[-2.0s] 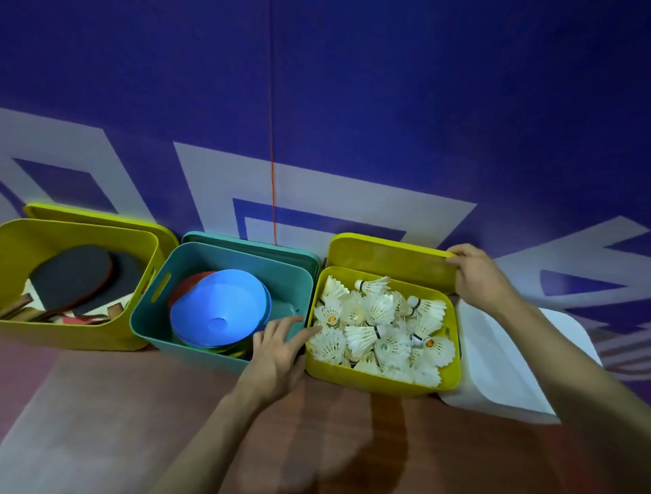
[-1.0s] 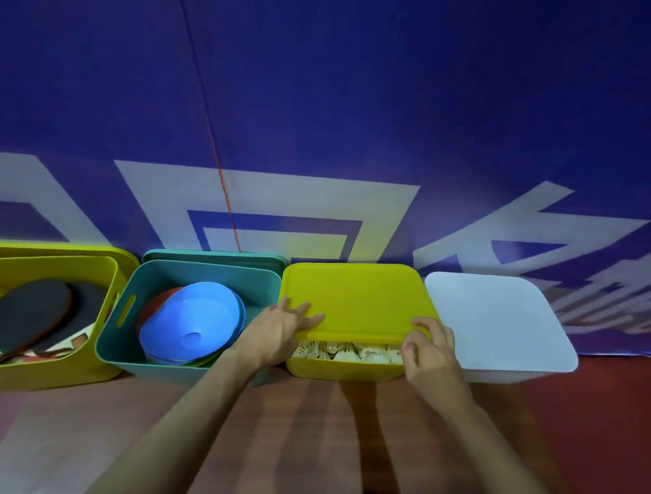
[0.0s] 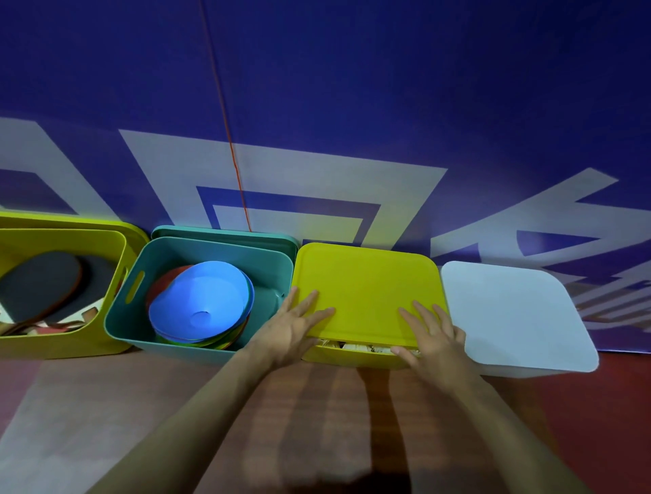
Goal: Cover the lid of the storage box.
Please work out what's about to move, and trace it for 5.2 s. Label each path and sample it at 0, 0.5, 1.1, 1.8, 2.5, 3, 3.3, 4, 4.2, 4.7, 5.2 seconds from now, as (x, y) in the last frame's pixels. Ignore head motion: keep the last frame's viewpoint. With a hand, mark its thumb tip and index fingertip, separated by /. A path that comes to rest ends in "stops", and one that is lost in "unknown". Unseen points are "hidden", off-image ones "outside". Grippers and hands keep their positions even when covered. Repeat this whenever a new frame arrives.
yellow box lid: (368, 295) (372, 294) (370, 299) (368, 299) (370, 303) (373, 302) (380, 303) stops
left hand: (318, 336)/(331, 303) (325, 337)/(328, 286) (324, 344)/(329, 298) (312, 345)/(332, 308) (300, 349)/(335, 315) (315, 354)/(351, 318) (325, 343)/(359, 319) (315, 353)/(349, 321) (314, 356)/(346, 320) (314, 357)/(335, 324) (319, 348)/(340, 319)
right hand: (393, 348)/(401, 313) (404, 350)/(404, 315) (397, 356)/(399, 328) (403, 355)/(402, 327) (405, 361)/(417, 322) (425, 361)/(441, 321) (431, 348)/(434, 317) (430, 346)/(441, 319) (432, 344)/(441, 320) (434, 350)/(440, 330) (432, 345)/(437, 323)

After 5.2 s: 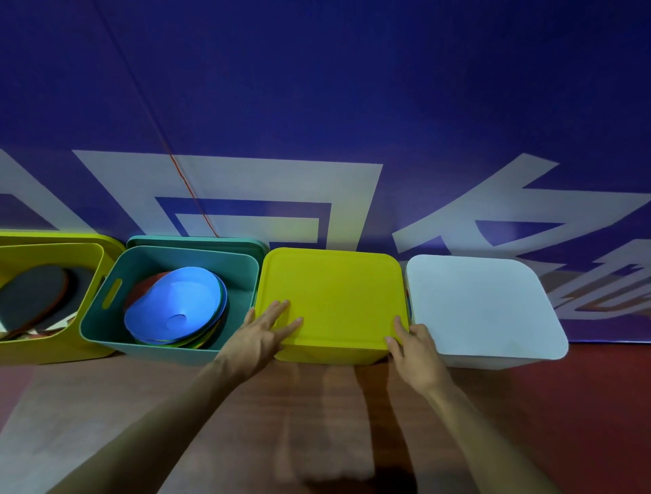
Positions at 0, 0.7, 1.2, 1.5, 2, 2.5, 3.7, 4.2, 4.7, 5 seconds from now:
teal box lid: (197, 243) (197, 243) (197, 243) (197, 243) (197, 243) (197, 243) (197, 243) (192, 241) (182, 245) (162, 244)
left hand: (280, 344)/(300, 316) (297, 333)/(312, 274) (293, 327)/(314, 270) (289, 327)/(321, 275) (301, 325)/(327, 275) (308, 324)/(311, 294) (108, 342)/(127, 323) (118, 349)/(132, 343) (123, 362)/(135, 355) (86, 331)/(96, 314)
right hand: (390, 337)/(398, 316) (376, 332)/(373, 273) (376, 330)/(368, 266) (358, 323)/(337, 270) (343, 322)/(332, 269) (330, 306)/(338, 266) (213, 278)/(220, 257) (231, 267)/(234, 249) (228, 249)/(223, 246) (208, 251)/(207, 245)

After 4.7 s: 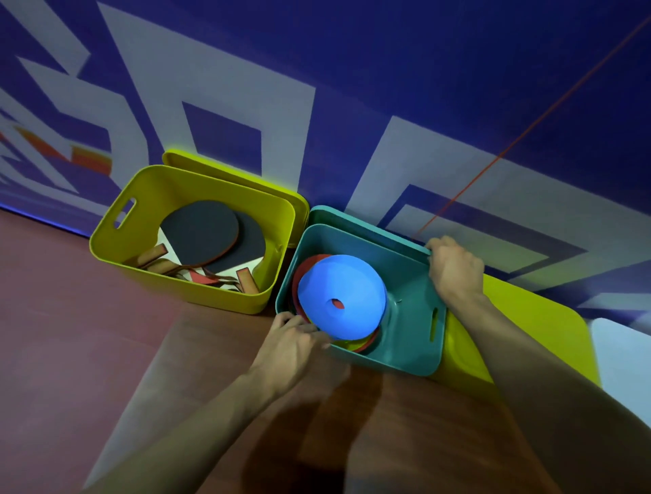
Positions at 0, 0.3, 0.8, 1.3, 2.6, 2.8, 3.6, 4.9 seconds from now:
teal box lid: (372, 231) (391, 235) (376, 293) (368, 305) (368, 294) (369, 294) (367, 293) (363, 300)
left hand: (320, 345)/(327, 340) (324, 313)/(336, 299) (302, 316)/(344, 280) (289, 326)/(329, 292) (322, 329)/(326, 284) (325, 331)/(328, 285) (300, 335)/(325, 289) (288, 337)/(311, 308)
right hand: (440, 258)/(431, 252) (468, 269)/(466, 261) (440, 369)/(426, 337) (422, 387)/(409, 331) (411, 376)/(404, 327) (411, 372)/(405, 322) (391, 367)/(399, 323) (400, 379)/(400, 360)

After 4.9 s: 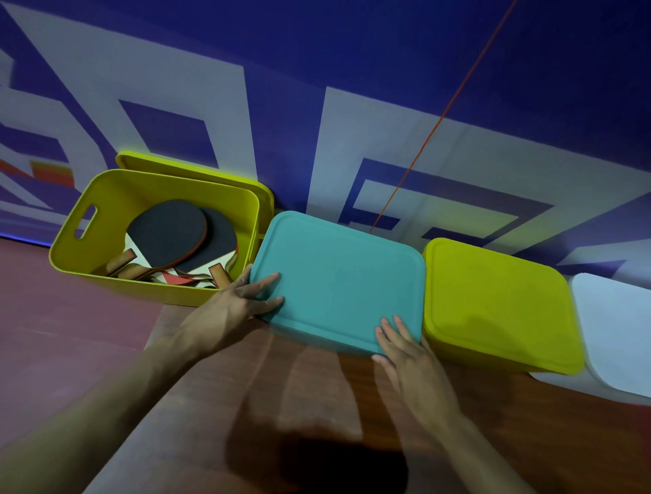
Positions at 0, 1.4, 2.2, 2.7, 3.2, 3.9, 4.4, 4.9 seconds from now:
teal box lid: (339, 282) (338, 282) (356, 285) stops
yellow box lid: (197, 173) (197, 173) (197, 173) (192, 173) (173, 162) (140, 187) (157, 224) (157, 226)
left hand: (261, 326)/(282, 296) (283, 325)/(294, 288) (25, 269)/(36, 236) (49, 270)/(64, 229) (55, 226)/(71, 210) (6, 172)/(22, 159) (38, 258)/(57, 228) (59, 283)/(63, 242)
right hand: (376, 355)/(377, 336) (346, 346)/(357, 287) (228, 217)/(237, 194) (229, 206)/(237, 191) (217, 178)/(212, 165) (199, 245)/(190, 229) (198, 300)/(177, 276) (185, 290)/(190, 258)

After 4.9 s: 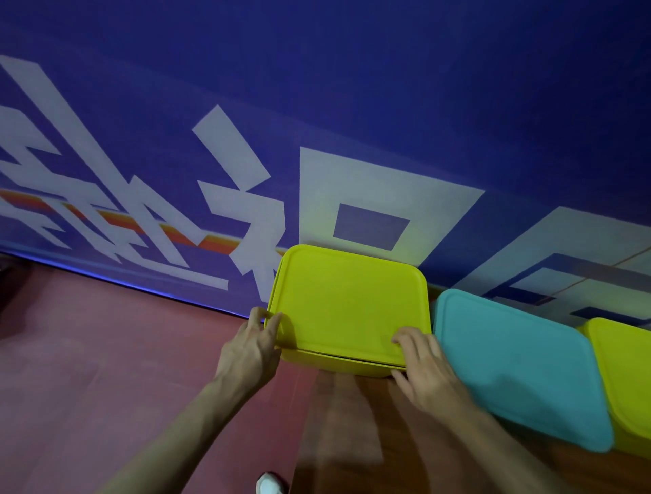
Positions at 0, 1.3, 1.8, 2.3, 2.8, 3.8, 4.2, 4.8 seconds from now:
yellow box lid: (349, 306) (351, 298) (349, 307) (351, 308) (347, 309) (347, 313) (345, 320) (347, 315)
left hand: (277, 359)/(280, 322) (307, 343)/(305, 276) (303, 357)/(303, 298) (291, 352)/(305, 298) (298, 315)/(321, 254) (325, 257)/(325, 242) (323, 254)/(320, 255) (324, 287)/(326, 263)
right hand: (392, 372)/(392, 340) (389, 362)/(394, 322) (387, 368)/(388, 321) (382, 371)/(385, 324) (381, 335)/(388, 277) (402, 272)/(407, 274) (396, 267)/(394, 273) (378, 313)/(383, 274)

